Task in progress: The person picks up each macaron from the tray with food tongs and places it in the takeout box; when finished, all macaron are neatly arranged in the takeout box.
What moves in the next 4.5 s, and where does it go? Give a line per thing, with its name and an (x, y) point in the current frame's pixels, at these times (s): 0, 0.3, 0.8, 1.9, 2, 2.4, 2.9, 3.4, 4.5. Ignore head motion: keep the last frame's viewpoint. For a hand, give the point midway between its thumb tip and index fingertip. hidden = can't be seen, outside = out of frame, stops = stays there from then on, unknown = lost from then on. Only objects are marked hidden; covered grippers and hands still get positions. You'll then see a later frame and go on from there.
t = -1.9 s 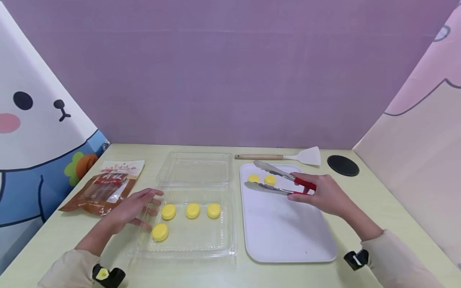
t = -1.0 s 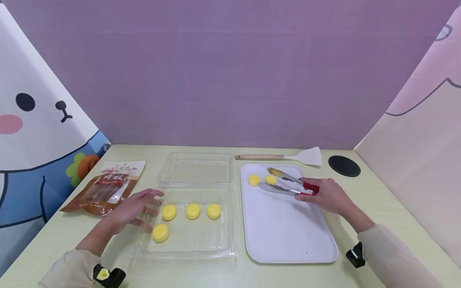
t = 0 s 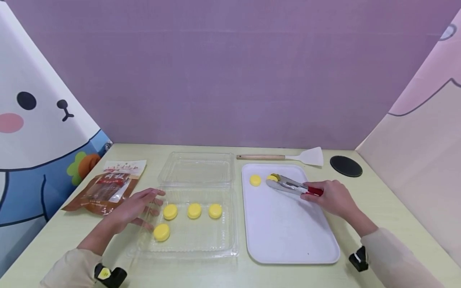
metal food tongs with red handles: (298, 187) (298, 187) (291, 182) (228, 208) (226, 210) (219, 216) (220, 218) (237, 199) (278, 180)
yellow macaron: (272, 179) (272, 178) (259, 177) (195, 216) (192, 219) (189, 228) (191, 234) stops
right hand: (302, 192) (302, 191) (294, 187) (231, 210) (228, 212) (222, 220) (222, 220) (237, 201) (281, 183)

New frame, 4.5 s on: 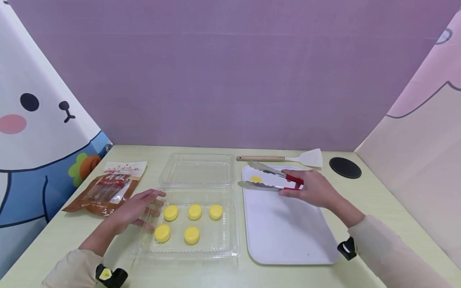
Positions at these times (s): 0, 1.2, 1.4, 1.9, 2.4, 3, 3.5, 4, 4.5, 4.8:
metal food tongs with red handles: (278, 181) (283, 186) (283, 186) (285, 187) (285, 183) (263, 202) (250, 217) (243, 220) (240, 223) (240, 223)
yellow macaron: (256, 181) (256, 180) (256, 180) (256, 182) (251, 178) (228, 202) (218, 225) (216, 231) (210, 239) (211, 238)
right hand: (281, 184) (285, 190) (286, 190) (287, 191) (287, 189) (266, 204) (253, 219) (251, 226) (248, 229) (247, 228)

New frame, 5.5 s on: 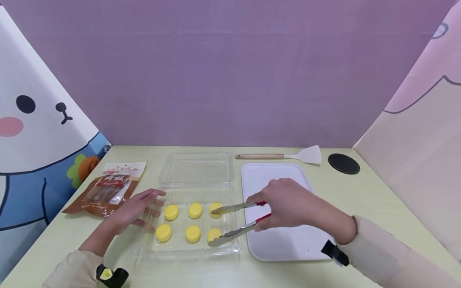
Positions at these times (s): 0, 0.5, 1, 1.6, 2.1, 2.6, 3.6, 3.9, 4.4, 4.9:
metal food tongs with red handles: (249, 217) (269, 200) (300, 193) (339, 190) (350, 197) (350, 202) (347, 206) stops
left hand: (160, 194) (159, 194) (159, 194) (159, 194) (159, 194) (159, 194) (158, 193) (156, 197) (154, 203) (155, 202)
right hand: (251, 220) (269, 203) (299, 197) (335, 193) (346, 197) (345, 205) (336, 191) (314, 177) (258, 172) (232, 171)

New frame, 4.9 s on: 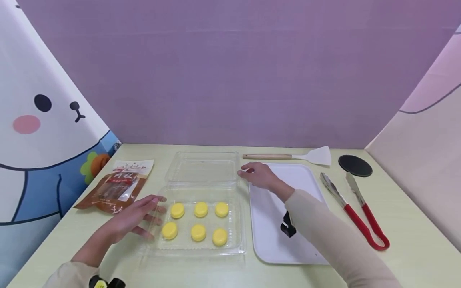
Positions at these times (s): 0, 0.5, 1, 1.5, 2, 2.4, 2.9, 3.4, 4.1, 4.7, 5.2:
yellow macaron: (198, 233) (198, 233) (199, 229) (202, 215) (202, 211) (202, 206) stops
yellow macaron: (220, 237) (220, 237) (220, 233) (221, 218) (221, 214) (221, 210) stops
clear plastic hinged takeout box: (198, 209) (199, 209) (199, 203) (200, 193) (199, 196) (200, 197) (201, 196) stops
left hand: (161, 200) (161, 200) (162, 195) (164, 185) (163, 182) (159, 181) (166, 188) (167, 184) (167, 186) (165, 186) (155, 201)
right hand: (239, 170) (237, 168) (239, 156) (239, 158) (240, 175) (242, 186) (243, 189) (243, 203) (237, 219) stops

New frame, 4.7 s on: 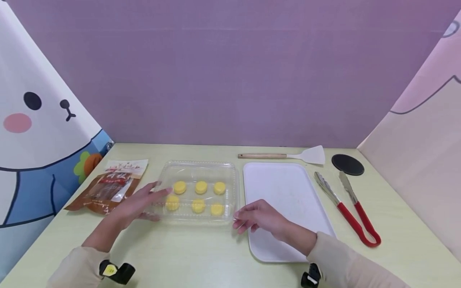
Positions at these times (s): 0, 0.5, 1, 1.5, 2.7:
left hand: (160, 186) (149, 202) (148, 206) (148, 206) unknown

